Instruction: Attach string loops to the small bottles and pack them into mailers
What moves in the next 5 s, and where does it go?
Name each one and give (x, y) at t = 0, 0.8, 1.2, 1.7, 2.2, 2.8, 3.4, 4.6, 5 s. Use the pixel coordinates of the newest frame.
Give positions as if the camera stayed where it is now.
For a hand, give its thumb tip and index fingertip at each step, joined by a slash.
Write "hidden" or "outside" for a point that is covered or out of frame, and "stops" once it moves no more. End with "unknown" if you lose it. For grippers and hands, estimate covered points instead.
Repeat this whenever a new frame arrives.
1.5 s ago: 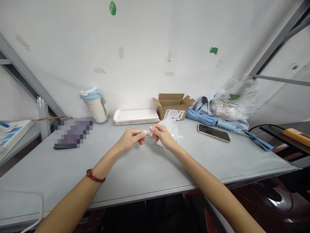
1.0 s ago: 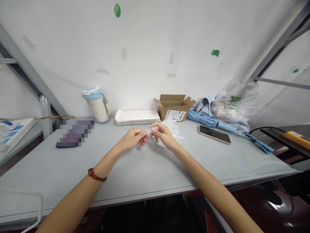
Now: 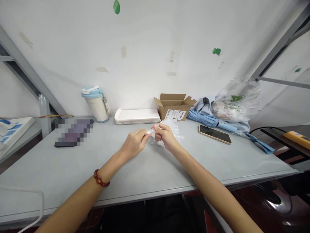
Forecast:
small clear bottle with white cap: (152, 132) (151, 132) (152, 127) (155, 125) (156, 124) (153, 127) (152, 128) (150, 131) (149, 133)
left hand: (150, 134)/(148, 140) (151, 132)/(148, 139) (144, 125)/(145, 129) (143, 124)/(143, 125) (147, 130)/(143, 133) (145, 127)/(143, 131) (144, 127)/(143, 131) (147, 132)/(143, 136) (147, 133)/(143, 137)
right hand: (153, 125)/(154, 129) (151, 127)/(157, 135) (154, 125)/(153, 126) (156, 126)/(153, 123) (158, 124)/(155, 122) (155, 125)/(153, 125) (155, 126)/(153, 127) (152, 130)/(150, 132) (152, 131)/(149, 133)

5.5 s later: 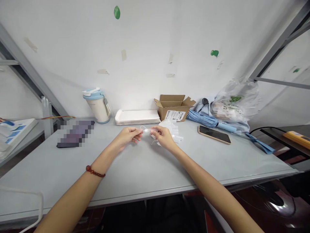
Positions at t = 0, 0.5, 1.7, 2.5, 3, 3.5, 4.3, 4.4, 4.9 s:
small clear bottle with white cap: (149, 131) (147, 128) (131, 127) stops
left hand: (144, 129)/(142, 135) (141, 128)/(139, 133) (151, 139)/(148, 145) (143, 126)/(142, 130) (146, 129)/(145, 133) (146, 129)/(145, 134) (147, 130)/(146, 133) (147, 131)/(146, 134) (147, 131)/(146, 136)
right hand: (151, 131)/(148, 131) (152, 130)/(150, 127) (153, 138)/(151, 141) (150, 132)/(149, 135) stops

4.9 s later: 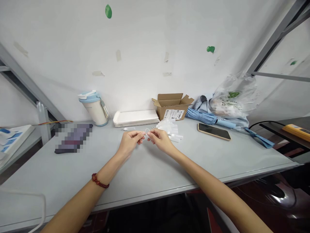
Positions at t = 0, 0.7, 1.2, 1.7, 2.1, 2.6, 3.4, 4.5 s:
small clear bottle with white cap: (147, 136) (140, 138) (127, 132) (124, 133) stops
left hand: (146, 132)/(145, 137) (136, 133)/(133, 137) (123, 129)/(121, 133) (123, 130)/(119, 136) (138, 132)/(138, 135) (144, 133)/(143, 138) (145, 133)/(144, 137) (146, 139)/(144, 144)
right hand: (148, 133)/(148, 138) (150, 129)/(149, 135) (155, 139)/(153, 137) (154, 142)/(152, 138) (150, 135)/(148, 136) (155, 126)/(153, 131) (153, 128)/(152, 133) (153, 133)/(151, 136)

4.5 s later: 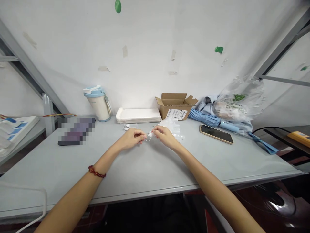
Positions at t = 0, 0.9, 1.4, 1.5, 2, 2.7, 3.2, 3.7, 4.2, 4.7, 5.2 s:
small clear bottle with white cap: (152, 134) (151, 135) (153, 132) (152, 132) (151, 133) (131, 132) (131, 131) hidden hidden hidden hidden
left hand: (148, 136)/(145, 141) (148, 138)/(145, 143) (148, 135)/(145, 141) (147, 134)/(146, 140) (149, 136)/(145, 141) (128, 134)/(123, 136) (124, 132)/(122, 135) (138, 126)/(138, 128) (145, 130)/(145, 132) stops
right hand: (154, 132)/(152, 134) (153, 132)/(152, 135) (155, 127)/(155, 130) (155, 127)/(155, 130) (154, 128)/(153, 132) (156, 134)/(151, 129) (158, 134)/(152, 129) (157, 125)/(156, 125) (155, 125)/(154, 127) stops

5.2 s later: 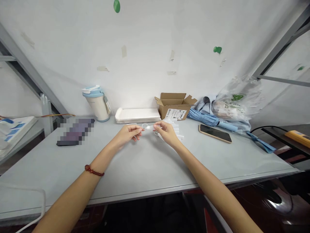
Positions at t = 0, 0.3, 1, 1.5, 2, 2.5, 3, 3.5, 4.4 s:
left hand: (144, 129)/(144, 132) (144, 129)/(145, 132) (144, 129)/(144, 132) (144, 131)/(143, 134) (145, 132)/(144, 136) stops
right hand: (154, 125)/(153, 127) (154, 125)/(153, 127) (154, 125)/(153, 127) (154, 126)/(153, 128) (152, 129)/(149, 133) (153, 130)/(150, 133) (151, 131)/(148, 132) stops

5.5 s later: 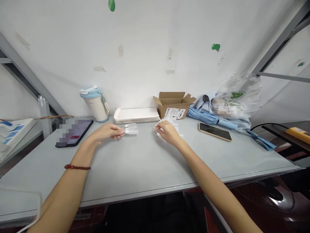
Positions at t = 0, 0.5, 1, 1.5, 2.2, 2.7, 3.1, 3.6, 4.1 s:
left hand: (126, 133)/(123, 135) (123, 137)/(117, 139) (123, 136)/(116, 139) (134, 132)/(128, 136) (142, 133)/(140, 136) (141, 129)/(139, 133) stops
right hand: (157, 130)/(156, 129) (157, 134)/(159, 133) (160, 138)/(161, 136) (153, 137)/(152, 137) (148, 136)/(147, 134) stops

